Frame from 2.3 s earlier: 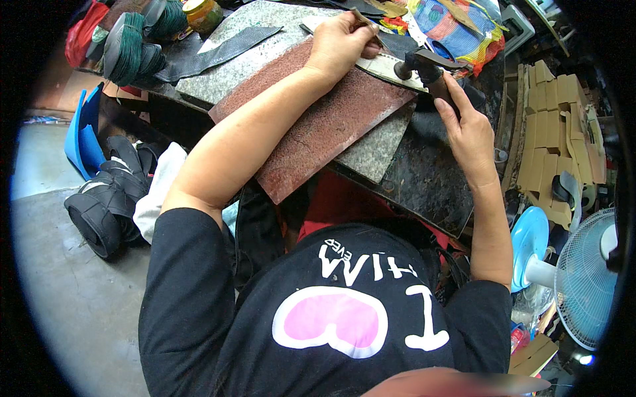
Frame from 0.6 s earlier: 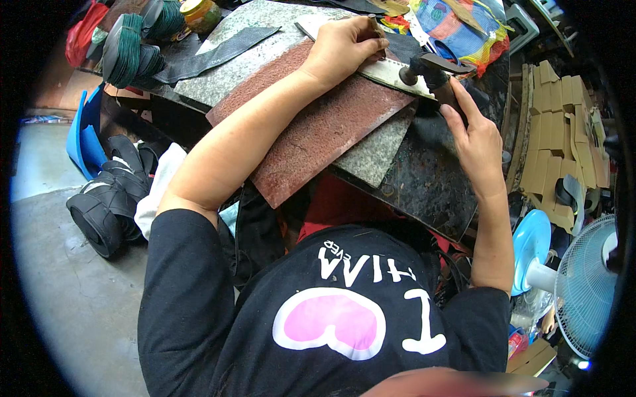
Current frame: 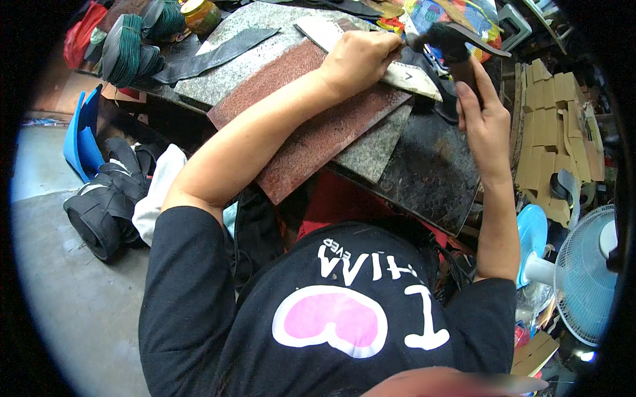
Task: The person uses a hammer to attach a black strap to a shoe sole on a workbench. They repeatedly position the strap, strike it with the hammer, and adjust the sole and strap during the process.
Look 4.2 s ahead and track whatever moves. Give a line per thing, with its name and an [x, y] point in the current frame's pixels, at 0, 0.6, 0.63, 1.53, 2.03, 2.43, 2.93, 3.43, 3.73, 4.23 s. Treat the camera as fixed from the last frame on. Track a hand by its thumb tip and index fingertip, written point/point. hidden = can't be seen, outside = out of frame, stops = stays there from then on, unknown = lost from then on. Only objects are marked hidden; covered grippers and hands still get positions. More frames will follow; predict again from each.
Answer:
claw hammer with dark wooden handle: [458, 62] [434, 80] [434, 80] [433, 84] [433, 84] [456, 68] [435, 85] [569, 103] [464, 75] [438, 88]
small metal punch: [399, 45] [376, 37] [376, 37] [375, 35] [377, 40] [399, 46] [379, 40] [400, 47] [396, 46] [384, 41]
left hand: [395, 53]/[393, 43] [387, 40]/[382, 37] [388, 42]/[383, 37] [380, 40]/[377, 34] [386, 46]/[380, 40] [400, 57]/[397, 48] [386, 41]/[382, 40] [403, 58]/[399, 48] [400, 58]/[396, 49] [391, 48]/[386, 44]
right hand: [456, 85]/[466, 56] [439, 107]/[445, 79] [439, 106]/[445, 78] [439, 108]/[444, 80] [441, 106]/[448, 79] [470, 88]/[481, 54] [440, 109]/[445, 81] [550, 105]/[550, 69] [462, 105]/[468, 77] [447, 112]/[450, 85]

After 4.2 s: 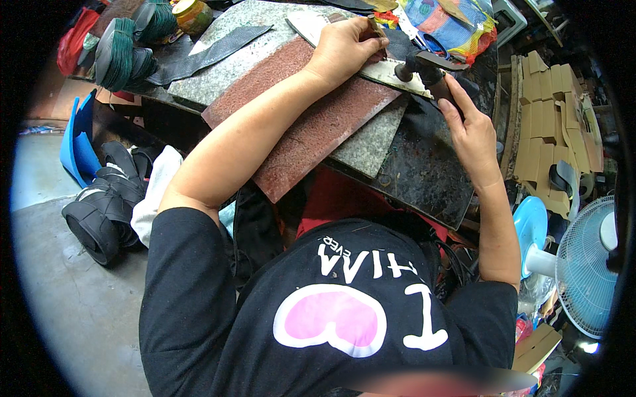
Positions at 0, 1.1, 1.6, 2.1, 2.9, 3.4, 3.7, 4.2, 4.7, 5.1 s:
claw hammer with dark wooden handle: [434, 80] [437, 82] [465, 67] [434, 82] [542, 71] [436, 81] [436, 82] [548, 74] [434, 82] [434, 83]
small metal punch: [378, 35] [379, 36] [405, 45] [362, 25] [404, 44] [373, 31] [382, 37] [404, 43] [389, 35] [384, 38]
left hand: [385, 41]/[380, 38] [389, 42]/[383, 38] [403, 55]/[402, 46] [376, 30]/[375, 30] [400, 55]/[399, 43] [388, 37]/[384, 35] [390, 44]/[382, 39] [404, 55]/[400, 43] [394, 44]/[391, 36] [394, 43]/[388, 40]
right hand: [444, 105]/[446, 78] [444, 105]/[449, 78] [489, 94]/[492, 61] [441, 103]/[444, 76] [506, 86]/[513, 50] [442, 105]/[446, 78] [444, 104]/[448, 78] [519, 88]/[529, 51] [443, 102]/[448, 74] [443, 105]/[447, 78]

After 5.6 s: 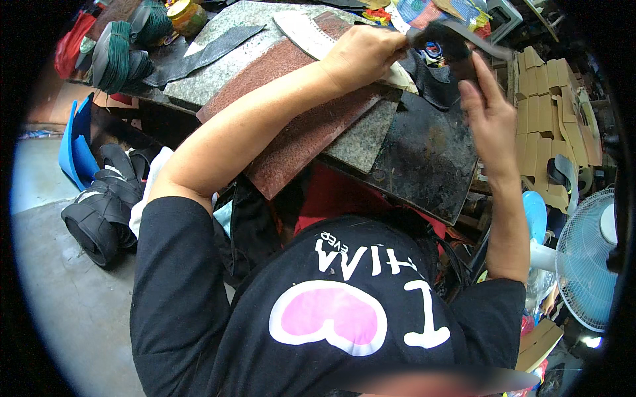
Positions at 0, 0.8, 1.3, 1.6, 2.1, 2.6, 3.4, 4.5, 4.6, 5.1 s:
claw hammer with dark wooden handle: [460, 61] [430, 79] [467, 61] [443, 84] [435, 85] [549, 70] [473, 61] [456, 82] stops
small metal punch: [404, 42] [381, 35] [407, 42] [391, 36] [385, 37] [409, 47] [402, 45] [391, 26] [377, 17] [414, 42]
curved white perforated template: [314, 39] [314, 39] [314, 39] [314, 39] [314, 39] [314, 39] [314, 39] [308, 50] [298, 48] [298, 48]
left hand: [404, 53]/[402, 44] [391, 41]/[384, 38] [403, 50]/[400, 41] [391, 46]/[384, 41] [390, 42]/[385, 39] [407, 58]/[404, 50] [402, 55]/[401, 45] [402, 42]/[393, 40] [395, 31]/[390, 34] [409, 64]/[401, 43]
right hand: [477, 79]/[484, 50] [441, 99]/[444, 74] [470, 83]/[473, 58] [449, 101]/[452, 77] [443, 105]/[445, 83] [520, 90]/[539, 58] [475, 83]/[479, 62] [407, 82]/[406, 95] [410, 83]/[406, 95] [413, 79]/[405, 89]

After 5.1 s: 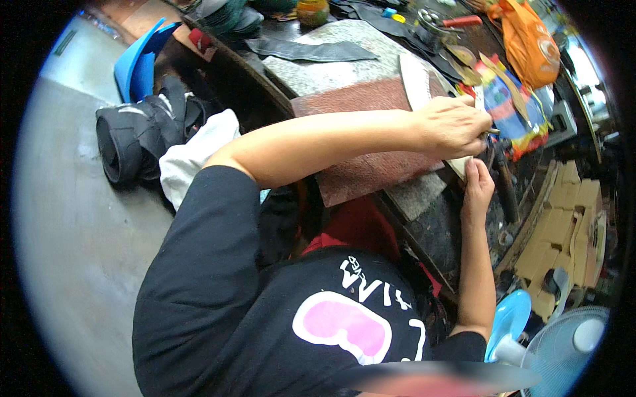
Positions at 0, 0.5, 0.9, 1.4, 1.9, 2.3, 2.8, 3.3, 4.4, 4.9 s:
small metal punch: [489, 131] [472, 135] [472, 135] [472, 122] [450, 80] [474, 127] [394, 71] [397, 75] [369, 52] [370, 50]
curved white perforated template: [419, 99] [438, 113] [439, 115] [441, 108] [452, 121] [444, 111] [462, 125] [439, 136] [429, 131] [436, 119]
curved black leather strip: hidden hidden hidden [462, 161] [454, 148] [456, 150] [459, 152] hidden hidden [430, 118]
left hand: [478, 147]/[479, 128] [475, 167]/[459, 137] [466, 162]/[456, 139] [459, 146]/[458, 132] [449, 113]/[449, 102] [464, 149]/[460, 133] [415, 92]/[405, 83] [419, 101]/[407, 84] [394, 65]/[376, 55] [395, 70]/[383, 60]
right hand: [472, 159]/[462, 164] [474, 174]/[464, 160] [482, 181]/[466, 163] [466, 170]/[460, 166] [467, 166]/[464, 165] [470, 171]/[470, 146] [496, 178]/[495, 153] [467, 174]/[469, 164] [450, 179]/[464, 143] [478, 164]/[464, 149]

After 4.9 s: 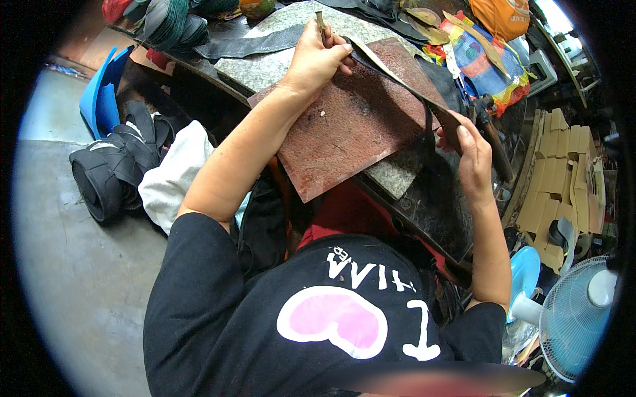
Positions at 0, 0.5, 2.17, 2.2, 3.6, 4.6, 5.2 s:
small metal punch: [322, 29] [360, 50] [303, 60] [303, 58] [264, 57] [189, 50] [249, 37]
curved white perforated template: [405, 87] [406, 87] [437, 98] stops
curved black leather strip: [399, 87] [416, 119] [381, 130] [382, 131] [362, 102] [293, 55] [252, 45]
left hand: [353, 43]/[338, 36] [401, 86]/[372, 64] [347, 64]/[333, 64] [344, 63]/[327, 60] [301, 72]/[275, 62] [222, 49]/[199, 52] [253, 49]/[245, 38]
right hand: [461, 127]/[443, 113] [443, 130]/[434, 104] [412, 180]/[406, 165] [416, 174]/[410, 159] [459, 120]/[451, 113] [387, 42]/[388, 49] [351, 60]/[347, 51]

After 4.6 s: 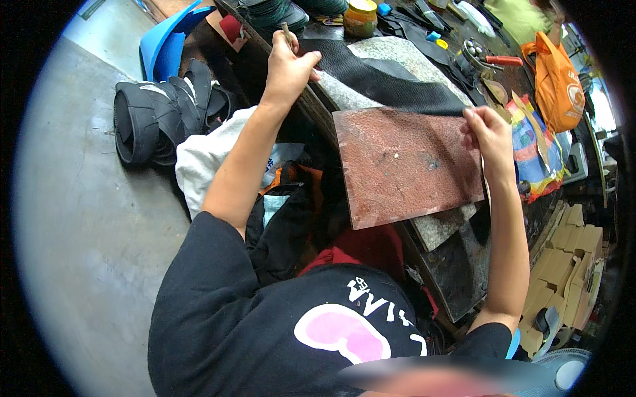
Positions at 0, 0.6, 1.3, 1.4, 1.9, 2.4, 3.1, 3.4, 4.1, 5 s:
small metal punch: [288, 38] [346, 52] [460, 150] [460, 144] [449, 127] [440, 115] [435, 109] [436, 110] [435, 108] [429, 122]
curved white perforated template: [489, 174] [489, 174] [489, 174] [489, 174] [489, 174] [489, 174] [484, 171] [484, 166] [455, 159] [456, 161]
curved black leather strip: [383, 87] [344, 60] stops
left hand: [319, 52]/[296, 44] [344, 65]/[342, 51] [447, 162]/[446, 144] [452, 163]/[449, 142] [454, 140]/[442, 131] [442, 114]/[443, 130] [438, 109]/[439, 123] [439, 111]/[440, 125] [438, 117]/[435, 121] [436, 118]/[439, 119]
right hand: [465, 110]/[463, 116] [431, 115]/[430, 104] [462, 234]/[465, 223] [459, 232]/[464, 221] [456, 232]/[462, 220] [474, 239]/[482, 227] [485, 213]/[502, 188] [484, 211]/[501, 185] [508, 151]/[509, 145] [511, 204]/[525, 192]

